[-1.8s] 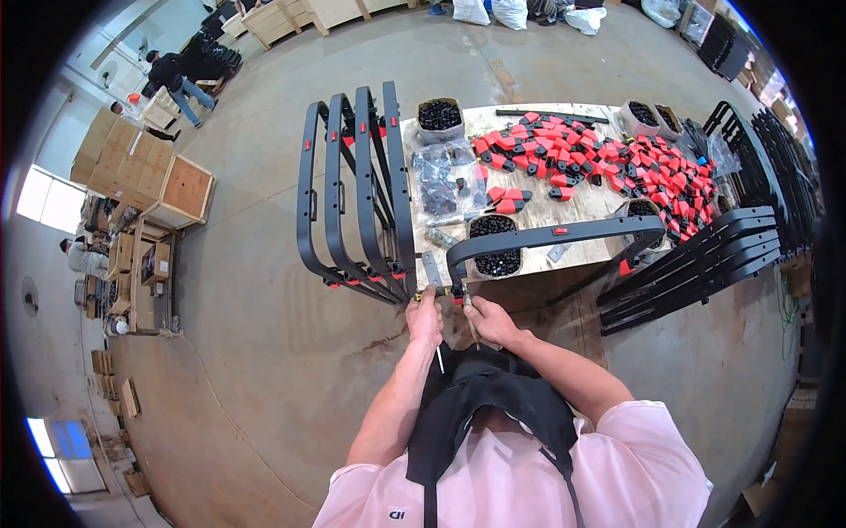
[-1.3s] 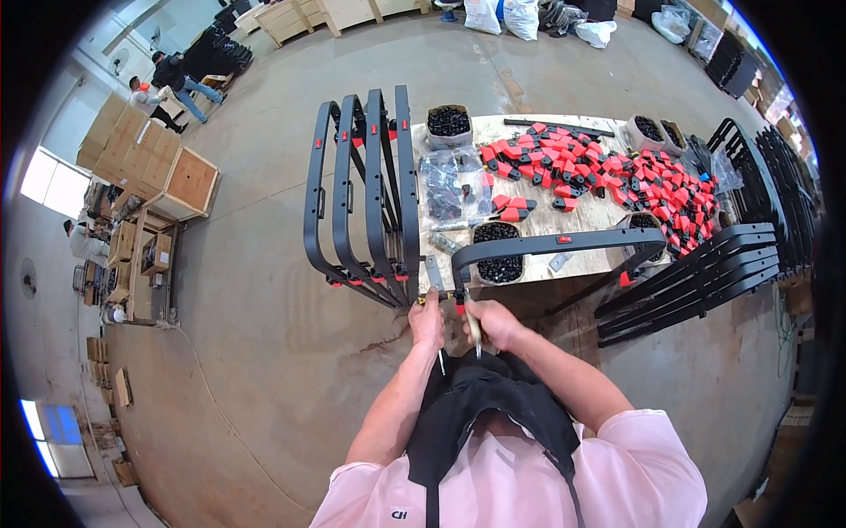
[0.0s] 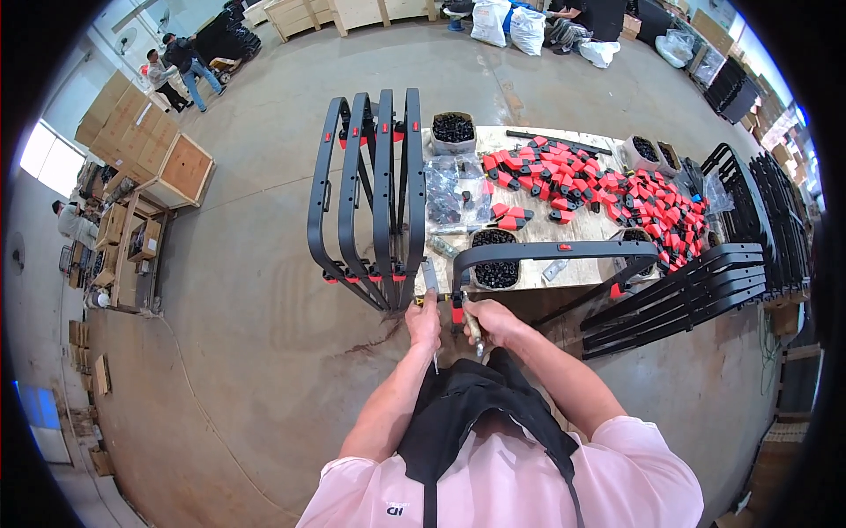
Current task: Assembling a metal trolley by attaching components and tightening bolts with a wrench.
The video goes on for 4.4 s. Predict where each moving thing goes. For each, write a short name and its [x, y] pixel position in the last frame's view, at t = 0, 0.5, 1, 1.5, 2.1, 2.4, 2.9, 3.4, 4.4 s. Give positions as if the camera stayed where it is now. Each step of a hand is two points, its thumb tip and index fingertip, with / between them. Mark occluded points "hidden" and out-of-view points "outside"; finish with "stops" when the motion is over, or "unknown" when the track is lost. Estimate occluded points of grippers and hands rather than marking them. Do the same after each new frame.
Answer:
black metal trolley frame with red clips: [558, 249] [558, 249] [558, 249] [558, 249] [558, 249] [558, 249] [558, 249] [547, 254] [593, 246]
ratchet wrench with taped handle: [473, 326] [474, 319] [475, 329] [473, 319] [473, 321] [474, 322] [473, 323] [496, 321] [519, 252]
yellow-black screwdriver tool with metal rod: [430, 330] [431, 328] [431, 327] [432, 327] [431, 326] [432, 327] [430, 325] [411, 355] [427, 346]
left hand: [430, 290]/[432, 306] [432, 291]/[434, 306] [431, 290]/[434, 304] [432, 292]/[435, 305] [433, 292]/[437, 302] [432, 293]/[437, 303] [427, 294]/[430, 305] [465, 319]/[451, 314] [467, 307]/[452, 335]
right hand: [465, 303]/[464, 321] [467, 313]/[472, 317] [467, 305]/[469, 323] [467, 315]/[475, 319] [468, 310]/[471, 326] [469, 309]/[470, 326] [471, 314]/[471, 329] [494, 310]/[499, 306] [514, 242]/[528, 250]

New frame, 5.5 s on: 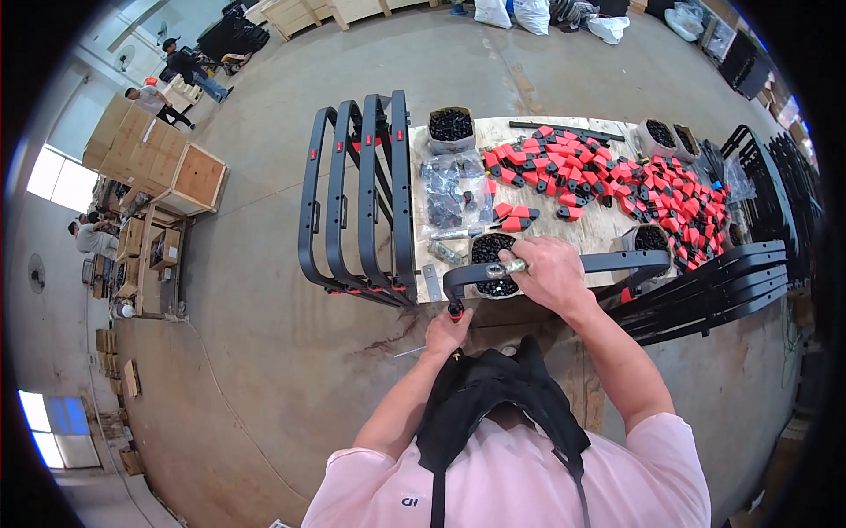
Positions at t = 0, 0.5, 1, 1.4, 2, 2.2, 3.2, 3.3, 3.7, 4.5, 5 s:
black metal trolley frame with red clips: [588, 263] [518, 265] [552, 263] stops
ratchet wrench with taped handle: [516, 265] [544, 274] [479, 322] [473, 323] [470, 323] [470, 323] [471, 325] [467, 324] [467, 321] [468, 325] [486, 319]
left hand: [471, 312]/[458, 318] [468, 317]/[449, 317] [421, 312]/[424, 311] [428, 301]/[427, 303] [432, 299]/[436, 305] [430, 301]/[434, 306] [435, 302]/[434, 305] [431, 301]/[430, 305] [426, 293]/[430, 306] stops
right hand: [508, 257]/[524, 260] [531, 254]/[538, 252] [480, 331]/[482, 326] [471, 328]/[472, 325] [468, 329]/[470, 323] [468, 330]/[469, 324] [469, 331]/[470, 329] [466, 331]/[467, 329] [462, 326]/[465, 330] [464, 327]/[467, 335] [481, 323]/[481, 326]

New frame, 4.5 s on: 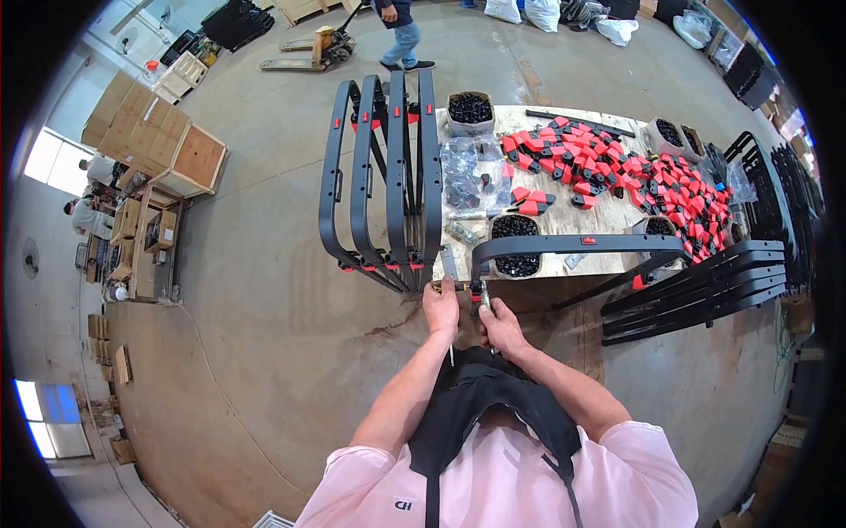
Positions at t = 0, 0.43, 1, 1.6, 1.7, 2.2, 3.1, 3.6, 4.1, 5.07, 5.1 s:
black metal trolley frame with red clips: [579, 243] [579, 243] [579, 243] [558, 243] [557, 251] [498, 322] [271, 233] [265, 182] [274, 162] [290, 168] [290, 168]
ratchet wrench with taped handle: [485, 306] [502, 301] [624, 277] [610, 234] [610, 241] [572, 328] [307, 272] [276, 215] [271, 197] [278, 183] [277, 183]
yellow-black screwdriver tool with metal rod: [446, 317] [445, 317] [439, 343] [451, 329] [445, 329] [384, 356] [255, 319] [241, 265] [259, 162] [294, 112] [295, 112]
left hand: [444, 275]/[445, 283] [445, 275]/[446, 287] [445, 311]/[438, 311] [489, 293]/[466, 279] [489, 301]/[467, 278] [432, 342]/[413, 316] [254, 311]/[251, 307] [240, 260]/[243, 259] [261, 159]/[266, 156] [307, 132]/[319, 127] [308, 132]/[319, 127]
right hand: [481, 308]/[483, 316] [496, 305]/[496, 308] [607, 279]/[610, 276] [601, 251]/[614, 246] [601, 259]/[614, 250] [545, 354]/[562, 331] [291, 271]/[310, 269] [264, 216]/[281, 219] [260, 195]/[277, 199] [267, 178]/[280, 183] [267, 177]/[280, 183]

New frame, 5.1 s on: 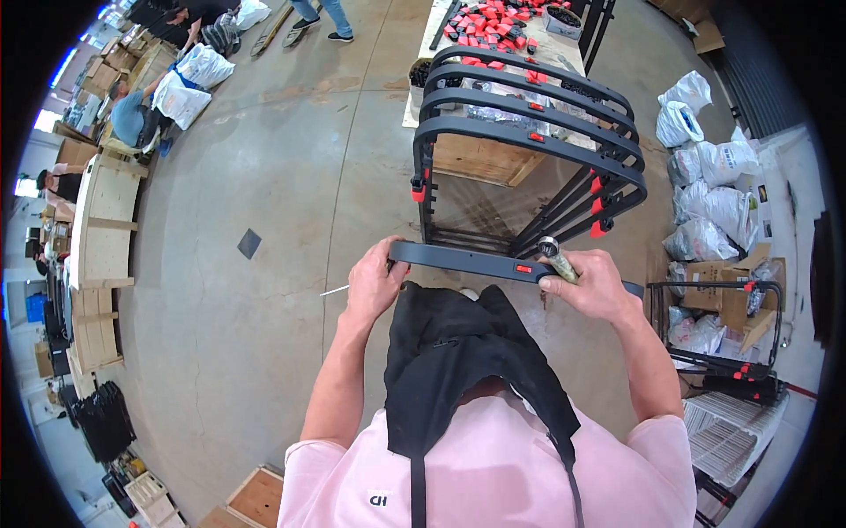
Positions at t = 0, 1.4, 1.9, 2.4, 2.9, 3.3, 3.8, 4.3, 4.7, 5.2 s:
black metal trolley frame with red clips: [509, 267] [488, 361] stops
ratchet wrench with taped handle: [563, 264] [475, 235] [440, 217] [436, 216] [431, 218] [421, 216] [429, 224] [431, 218] [435, 219] [425, 216]
yellow-black screwdriver tool with metal rod: [349, 286] [378, 204] [388, 200] [386, 192] [386, 191] [383, 186] [392, 185] [390, 185] [398, 182] [386, 186]
left hand: [405, 262]/[401, 244] [377, 189]/[381, 195] [384, 183]/[388, 194] [390, 175]/[389, 188] stops
right hand: [543, 286]/[550, 269] [467, 218]/[464, 222] [439, 210]/[438, 208] [436, 208]/[435, 205] [431, 208]/[434, 200] [423, 195]/[416, 208] [424, 202]/[429, 207] [424, 200]/[428, 207] [419, 201]/[418, 210] [423, 191]/[416, 206]

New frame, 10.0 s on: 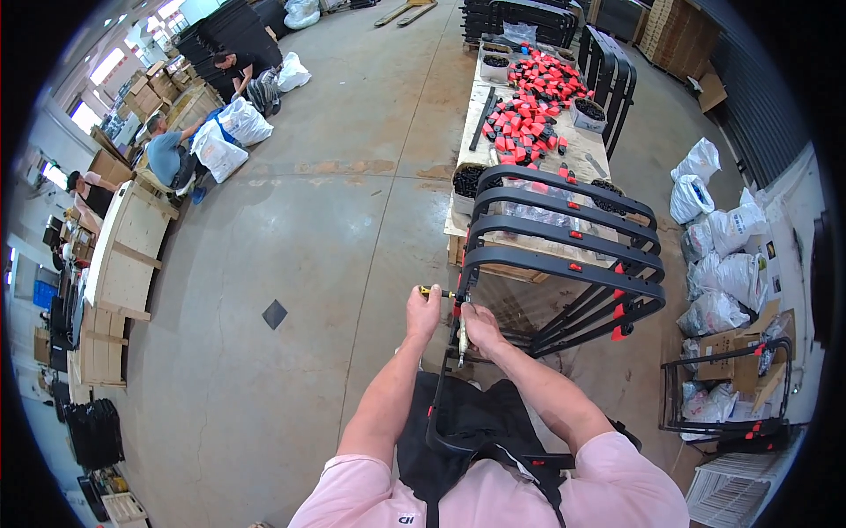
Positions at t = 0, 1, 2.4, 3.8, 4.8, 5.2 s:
ratchet wrench with taped handle: [463, 334] [474, 332] [555, 259] [567, 282] [469, 333] [468, 331]
yellow-black screwdriver tool with metal rod: [430, 294] [438, 290] [431, 324] [436, 326] [429, 296] [427, 295]
left hand: [436, 285]/[431, 296] [440, 281]/[438, 290] [467, 306]/[449, 322] [442, 319]/[437, 312] [437, 283]/[433, 292] [434, 282]/[431, 291]
right hand: [466, 304]/[462, 319] [476, 303]/[469, 317] [548, 260]/[560, 261] [545, 278]/[556, 265] [466, 315]/[464, 317] [466, 315]/[464, 319]

